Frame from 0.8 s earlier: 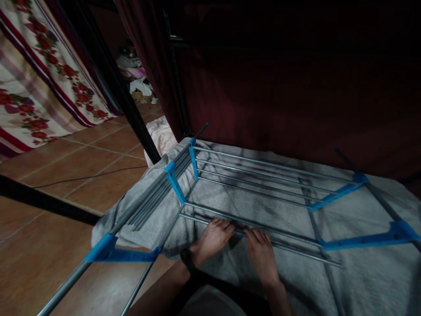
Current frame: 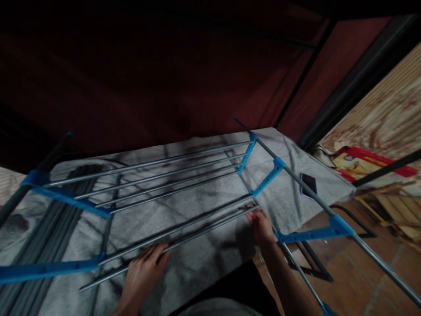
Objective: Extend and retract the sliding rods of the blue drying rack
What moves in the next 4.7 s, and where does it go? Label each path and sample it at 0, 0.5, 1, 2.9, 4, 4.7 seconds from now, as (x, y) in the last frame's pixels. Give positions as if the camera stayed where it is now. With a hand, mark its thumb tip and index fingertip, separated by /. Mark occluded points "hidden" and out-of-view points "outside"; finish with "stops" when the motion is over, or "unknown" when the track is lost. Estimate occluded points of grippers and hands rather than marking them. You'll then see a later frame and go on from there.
loose silver metal rod: (191, 238) (196, 235) (199, 236) (201, 240) (206, 239) (206, 241)
left hand: (166, 251)/(168, 248) (167, 252)/(169, 246) (177, 252)/(181, 245) (184, 256)/(186, 247) (196, 250)/(197, 244) (194, 252)/(198, 245)
right hand: (254, 211)/(255, 206) (255, 206)/(256, 206) (238, 216)/(239, 214) (239, 224)/(239, 219) (230, 228)/(232, 223) (224, 232)/(223, 230)

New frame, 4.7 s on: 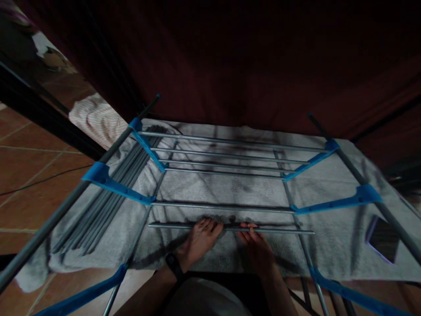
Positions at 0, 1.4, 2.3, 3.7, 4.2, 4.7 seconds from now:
loose silver metal rod: (230, 228) (237, 225) (236, 233) (229, 226) (229, 227) (222, 223)
left hand: (216, 231)/(221, 228) (213, 231)/(213, 229) (224, 237)/(224, 234) (218, 232)/(218, 228) (218, 232)/(218, 229) (213, 227)/(215, 222)
right hand: (252, 231)/(250, 227) (294, 224)/(281, 221) (255, 220)/(255, 226) (261, 232)/(262, 227) (261, 229)/(260, 227) (262, 227)/(261, 225)

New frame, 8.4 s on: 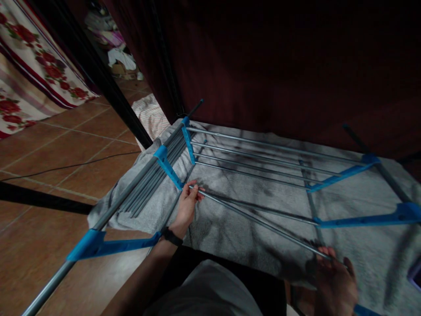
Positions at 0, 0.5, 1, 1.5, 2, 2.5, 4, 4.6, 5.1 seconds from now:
loose silver metal rod: (253, 219) (242, 205) (231, 181) (265, 149) (294, 191) (242, 201) (251, 221) stops
left hand: (198, 186)/(196, 183) (218, 188)/(216, 182) (259, 202)/(256, 186) (260, 198)/(262, 181) (251, 203)/(257, 197) (234, 204)/(240, 200) (233, 222)/(236, 216) (231, 219)/(236, 218) (231, 221)/(236, 220)

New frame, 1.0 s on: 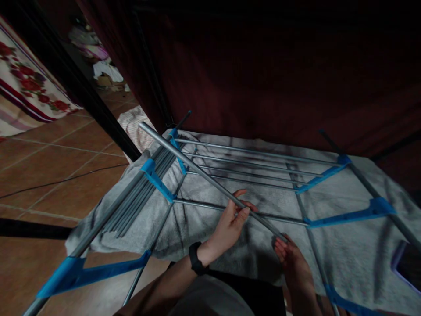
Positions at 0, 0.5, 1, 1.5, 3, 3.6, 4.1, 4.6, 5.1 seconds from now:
loose silver metal rod: (222, 189) (250, 157) (281, 195) (234, 209) (245, 228) (246, 229) (247, 230) (249, 230) (235, 224)
left hand: (249, 209)/(246, 193) (249, 205)/(251, 187) (241, 210)/(247, 204) (226, 213)/(232, 208) (227, 231)/(229, 224) (225, 228)/(230, 227) (225, 230)/(230, 229) (222, 230)/(231, 225) (221, 225)/(222, 223)
right hand: (283, 244)/(282, 238) (240, 246)/(233, 243) (258, 238)/(253, 234) (265, 234)/(263, 231) (287, 238)/(287, 238) (288, 240)/(290, 238) (295, 241)/(294, 238) (298, 238)/(296, 238) (303, 234)/(303, 235)

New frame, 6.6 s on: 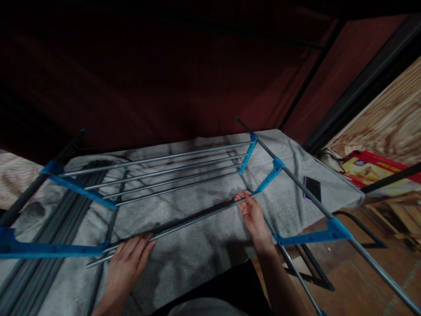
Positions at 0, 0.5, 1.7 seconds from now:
loose silver metal rod: (184, 225) (178, 218) (194, 199)
left hand: (149, 249)/(155, 241) (148, 238)/(149, 233) (163, 211)/(164, 210)
right hand: (246, 195)/(248, 194) (235, 188)/(236, 188) (231, 187)/(231, 183)

